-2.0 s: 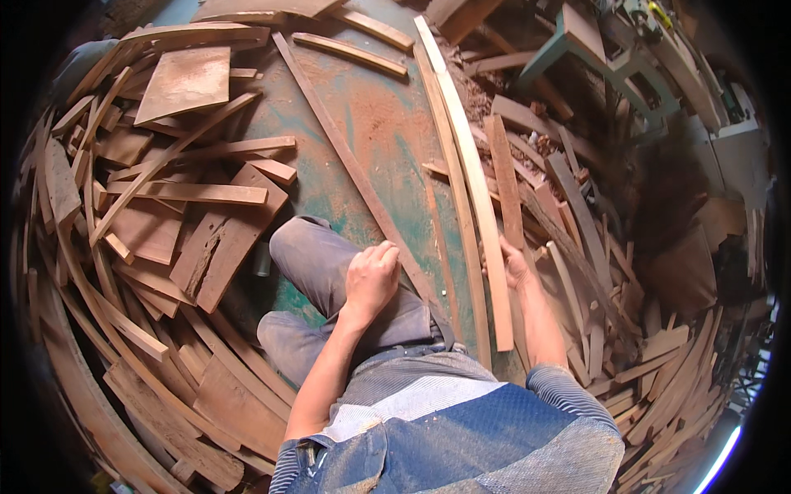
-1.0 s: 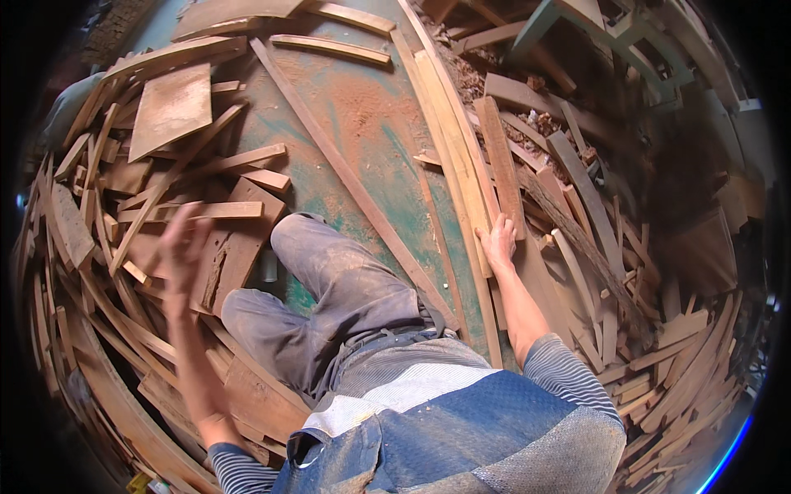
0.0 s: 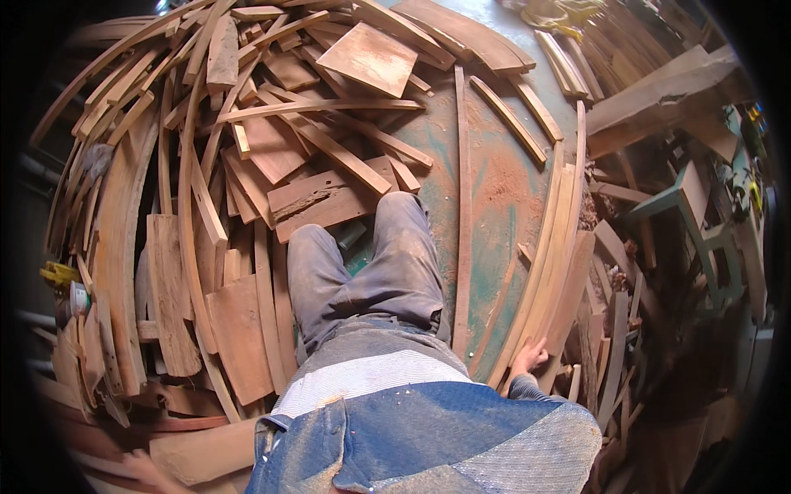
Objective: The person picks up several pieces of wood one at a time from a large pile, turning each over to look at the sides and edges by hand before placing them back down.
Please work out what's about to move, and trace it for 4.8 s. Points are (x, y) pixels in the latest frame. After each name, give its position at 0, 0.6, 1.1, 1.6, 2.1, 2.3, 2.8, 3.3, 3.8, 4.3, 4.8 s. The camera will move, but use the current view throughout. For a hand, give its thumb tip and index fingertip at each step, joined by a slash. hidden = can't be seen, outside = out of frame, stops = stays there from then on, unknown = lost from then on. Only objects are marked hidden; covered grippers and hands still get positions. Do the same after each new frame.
long reddish-brown wooden strip: (465, 210) (465, 210) (462, 177) (479, 189) (593, 222) (584, 215) stops
square wooden board: (370, 58) (370, 58) (370, 58) (370, 58) (370, 58) (370, 58) (368, 61) (404, 118) (433, 177) (410, 118) (70, 237)
left hand: (90, 404)/(88, 407) (301, 365)/(289, 364) (279, 270)/(262, 261) (298, 228)/(286, 219) (338, 141)/(328, 144) (336, 105)/(331, 113) (322, 63)/(327, 68) (378, 152)/(381, 156) (387, 191)/(395, 195) (347, 162)/(346, 164) (109, 288)/(108, 288)
right hand: (529, 339)/(545, 338) (533, 342)/(547, 340) (453, 239)/(470, 236) (485, 252)/(485, 249) (579, 329)/(595, 325) (575, 334)/(587, 331) (502, 324)/(508, 320) (482, 228)/(485, 228) (495, 212)/(487, 217) (483, 173)/(468, 172) (388, 136)/(381, 140)

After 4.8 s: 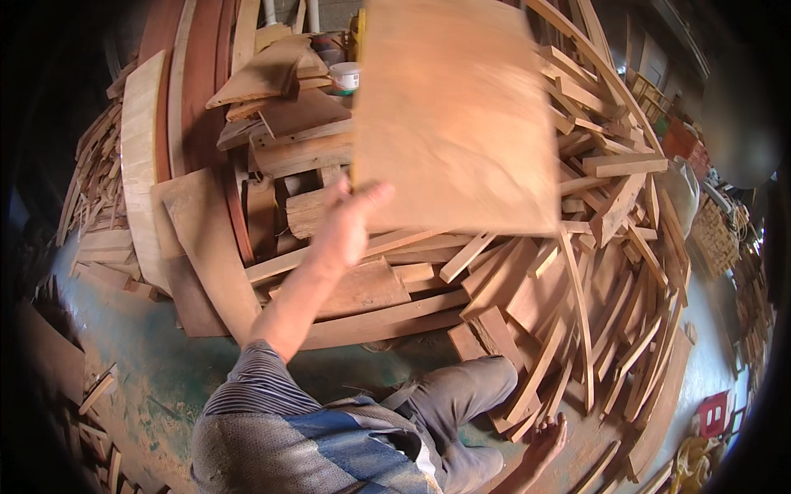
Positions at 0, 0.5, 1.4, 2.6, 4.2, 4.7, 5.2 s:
square wooden board: (451, 117) (272, 57) hidden hidden hidden hidden hidden
slim pale wooden strip: (581, 315) (581, 315) (581, 315) (577, 310) (541, 446) (513, 480) (512, 489)
tan wooden strip: (568, 368) (568, 368) (568, 368) (575, 362) (544, 441) (501, 488) (511, 492)
left hand: (387, 186)/(382, 171) (241, 33)/(206, 41) (506, 377)/(507, 364) (512, 379)/(515, 368) (510, 376)/(511, 366) (512, 372)/(514, 360) (512, 371)/(513, 357)
right hand: (566, 421)/(561, 412) (550, 413)/(544, 410) (524, 428)/(525, 430) (562, 383)/(574, 379) outside outside outside

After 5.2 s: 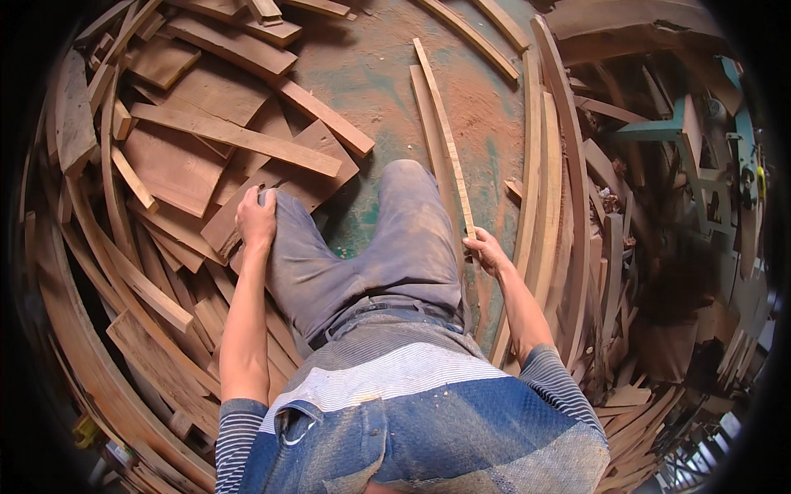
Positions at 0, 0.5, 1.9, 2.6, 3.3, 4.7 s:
slim pale wooden strip: (450, 146) (461, 157) (474, 161) (476, 161) (478, 164) hidden
tan wooden strip: (440, 173) (440, 173) (474, 191) (474, 192) (480, 191) hidden
right hand: (465, 241)/(463, 232) (470, 242)/(470, 244) (479, 248)/(473, 244) (469, 240)/(464, 235) (463, 234)/(469, 230) (454, 184)/(457, 173)

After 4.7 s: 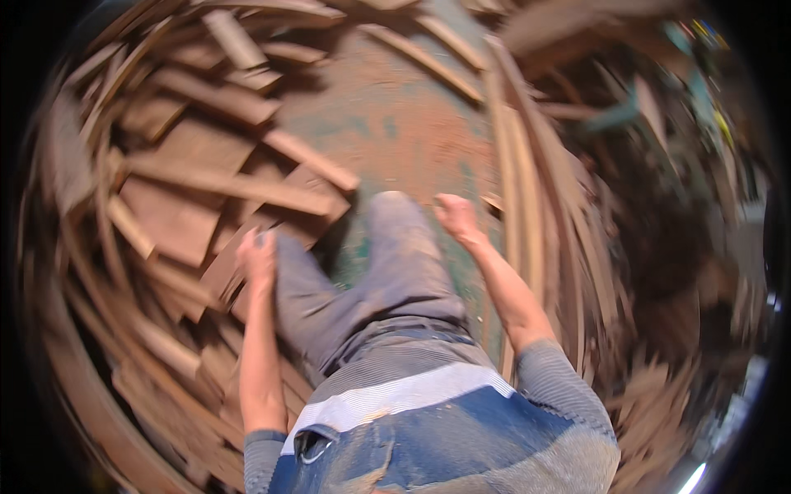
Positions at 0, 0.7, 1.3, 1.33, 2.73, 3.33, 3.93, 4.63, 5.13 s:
thick light-brown wooden slat: (225, 184) (202, 179) (233, 180) (233, 182) (589, 205) stops
short reddish wooden slat: (311, 159) (311, 159) (311, 159) (311, 159) (311, 159) (311, 159) (315, 153) (506, 192) (514, 201)
right hand: (436, 208)/(437, 198) (309, 218)/(309, 195) (348, 207)/(351, 216) (347, 210)/(350, 218) (595, 305)/(611, 301) (375, 192)/(380, 175) (363, 174)/(370, 175) (524, 241)/(491, 237) (512, 246)/(494, 243)

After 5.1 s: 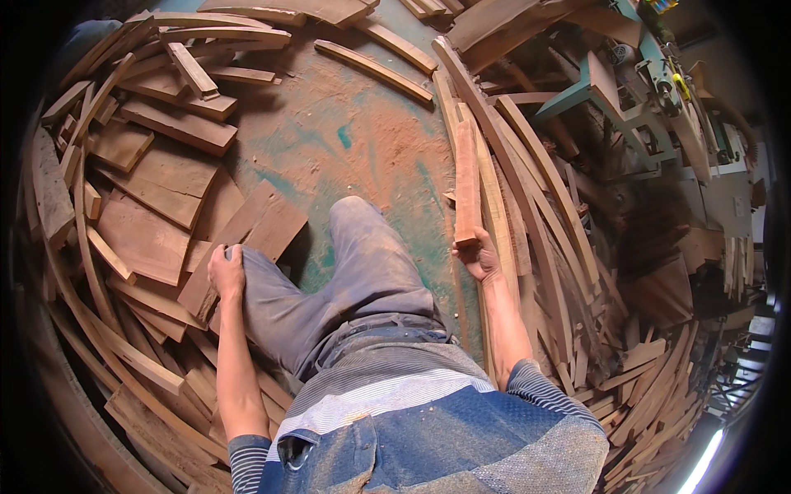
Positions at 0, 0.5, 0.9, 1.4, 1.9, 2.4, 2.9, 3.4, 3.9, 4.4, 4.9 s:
short reddish wooden slat: (467, 183) (439, 200) (443, 197) (549, 181) hidden hidden hidden hidden hidden hidden hidden
long golden-brown wooden beam: (99, 350) (99, 350) (99, 350) (99, 350) (99, 350) (99, 350) (91, 353) (132, 376) (145, 378) (130, 380) (53, 295)
left hand: (237, 247)/(224, 245) (236, 245)/(223, 247) (236, 245)/(223, 244) (238, 245)/(223, 244) (199, 298)/(182, 295) (168, 362)/(151, 375) (162, 400)/(157, 411) (167, 393)/(178, 383) (176, 367)/(179, 371) (257, 425)/(250, 421) (33, 260)/(45, 249)
right hand: (474, 229)/(456, 229) (452, 256)/(465, 243) (446, 247)/(449, 246) (552, 237)/(573, 225) (372, 206)/(372, 190) (339, 221)/(333, 208) (342, 220)/(337, 209) (340, 222)/(336, 213) (339, 221)/(334, 211) (337, 225)/(332, 216) (260, 272)/(250, 249)

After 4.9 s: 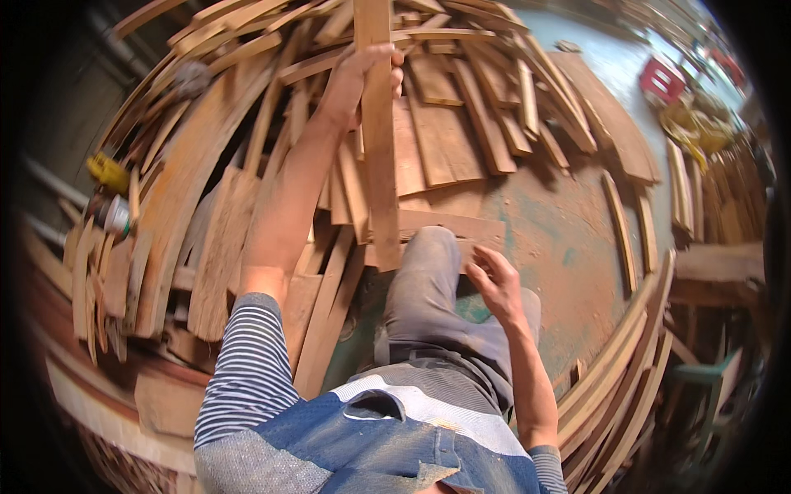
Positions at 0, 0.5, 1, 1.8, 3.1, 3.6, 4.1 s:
long golden-brown wooden beam: (377, 86) (608, 138) (637, 338) (603, 379) stops
wooden rail with mortise slots: (352, 185) (352, 185) (352, 185) (352, 185) (352, 185) (328, 151) (404, 185)
left hand: (391, 53)/(402, 64) (585, 221)/(588, 199) (518, 301)/(526, 280) (384, 184)/(367, 165) (378, 182)/(366, 175) (356, 198)/(345, 195) (458, 253)/(448, 254)
right hand: (472, 269)/(481, 250) (583, 177)/(615, 167) (593, 381)/(611, 377) (556, 398)/(568, 393) (594, 445)/(598, 447) (567, 356)/(574, 353) (468, 286)/(474, 273)

